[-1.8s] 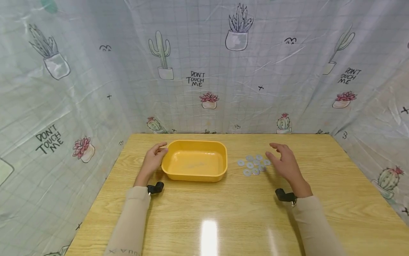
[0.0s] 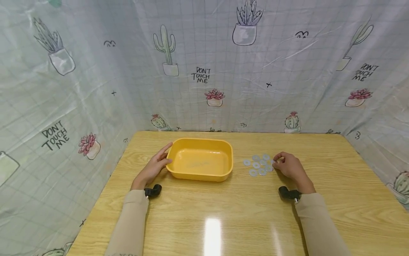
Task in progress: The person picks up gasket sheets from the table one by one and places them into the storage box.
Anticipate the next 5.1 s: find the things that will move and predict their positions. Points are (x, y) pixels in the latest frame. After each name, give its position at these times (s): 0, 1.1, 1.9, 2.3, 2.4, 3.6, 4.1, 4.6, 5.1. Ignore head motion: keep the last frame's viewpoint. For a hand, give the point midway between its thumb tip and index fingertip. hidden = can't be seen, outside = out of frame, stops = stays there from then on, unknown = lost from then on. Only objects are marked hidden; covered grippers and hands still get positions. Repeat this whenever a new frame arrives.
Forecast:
silver metal washer gasket: (272, 163) (271, 162) (271, 161) (275, 160) (275, 160) (260, 153) (248, 151) (232, 145) (212, 143)
right hand: (274, 163) (273, 162) (273, 161) (274, 158) (275, 158) (262, 151) (249, 150) (232, 144) (211, 142)

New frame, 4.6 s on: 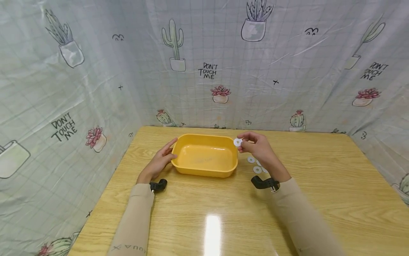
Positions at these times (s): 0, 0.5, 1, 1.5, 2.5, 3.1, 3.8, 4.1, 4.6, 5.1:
silver metal washer gasket: (238, 142) (217, 139) (203, 139) (194, 137) (189, 153) stops
right hand: (238, 141) (217, 138) (203, 138) (194, 136) (188, 151) (189, 150) (239, 129) (267, 141) (271, 150) (267, 152)

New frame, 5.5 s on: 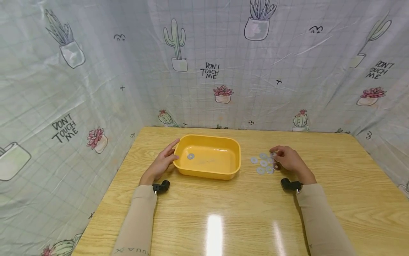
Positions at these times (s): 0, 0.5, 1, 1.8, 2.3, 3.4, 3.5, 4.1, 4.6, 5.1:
silver metal washer gasket: (273, 155) (273, 155) (274, 156) (274, 155) (277, 154) (271, 146) (269, 146) (261, 142) (256, 139) (246, 138)
right hand: (271, 154) (271, 155) (272, 156) (272, 156) (274, 153) (271, 145) (270, 145) (262, 142) (256, 139) (246, 138)

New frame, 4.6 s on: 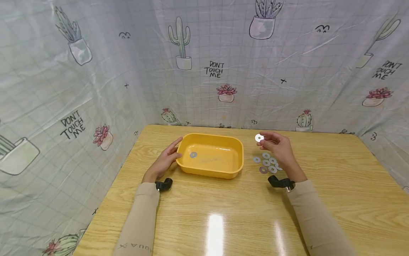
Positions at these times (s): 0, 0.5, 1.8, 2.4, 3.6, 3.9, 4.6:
silver metal washer gasket: (259, 138) (249, 137) (211, 133) (206, 135) (202, 152) stops
right hand: (259, 138) (250, 137) (210, 132) (205, 135) (201, 150) (202, 148) (225, 143)

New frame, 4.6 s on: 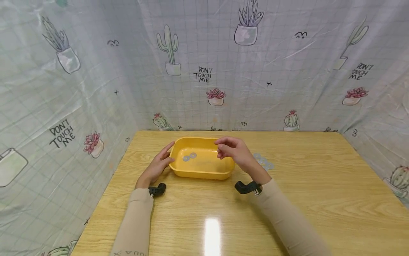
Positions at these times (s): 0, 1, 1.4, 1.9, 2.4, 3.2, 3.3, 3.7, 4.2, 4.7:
silver metal washer gasket: (270, 166) (270, 166) (270, 166) (270, 166) (269, 165) (269, 165) (269, 164) (269, 163) (270, 162) (271, 157)
right hand: (215, 145) (263, 145) (270, 156) (268, 164) (269, 165) (268, 165) (268, 165) (268, 163) (270, 161) (272, 155)

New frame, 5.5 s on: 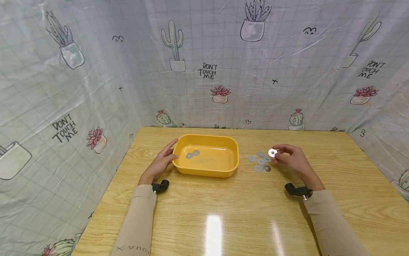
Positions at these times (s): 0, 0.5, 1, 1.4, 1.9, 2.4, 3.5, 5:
silver metal washer gasket: (272, 153) (269, 151) (263, 149) (256, 148) (251, 143) (236, 139) (203, 141) (196, 155)
right hand: (274, 152) (270, 151) (263, 149) (256, 147) (251, 142) (236, 139) (203, 141) (195, 155)

